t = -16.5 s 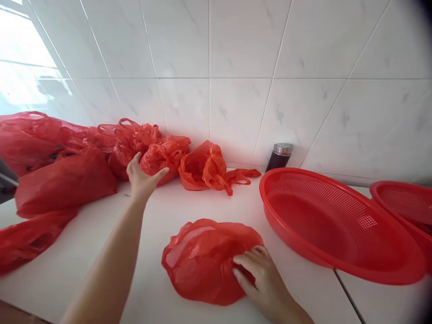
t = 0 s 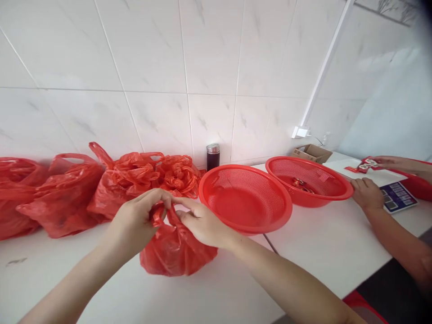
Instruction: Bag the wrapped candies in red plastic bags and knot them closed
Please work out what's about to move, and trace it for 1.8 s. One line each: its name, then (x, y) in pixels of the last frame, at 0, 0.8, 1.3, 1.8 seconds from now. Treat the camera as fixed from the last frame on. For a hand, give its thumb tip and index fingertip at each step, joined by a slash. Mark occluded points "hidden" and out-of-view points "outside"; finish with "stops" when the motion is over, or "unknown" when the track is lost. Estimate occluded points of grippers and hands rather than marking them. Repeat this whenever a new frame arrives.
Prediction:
red plastic bag: (175, 248) (175, 254) (174, 260) (169, 263)
right hand: (177, 209)/(165, 205) (204, 247)/(209, 256) (205, 257)/(202, 250) (189, 266)/(191, 249)

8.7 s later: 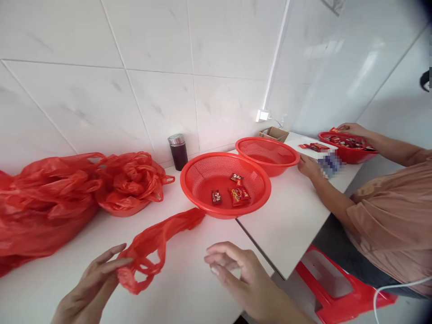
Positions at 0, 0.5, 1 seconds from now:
red plastic bag: hidden (137, 264) (153, 276)
right hand: (216, 261)/(211, 239) (194, 222)/(190, 224) (196, 249)/(191, 252)

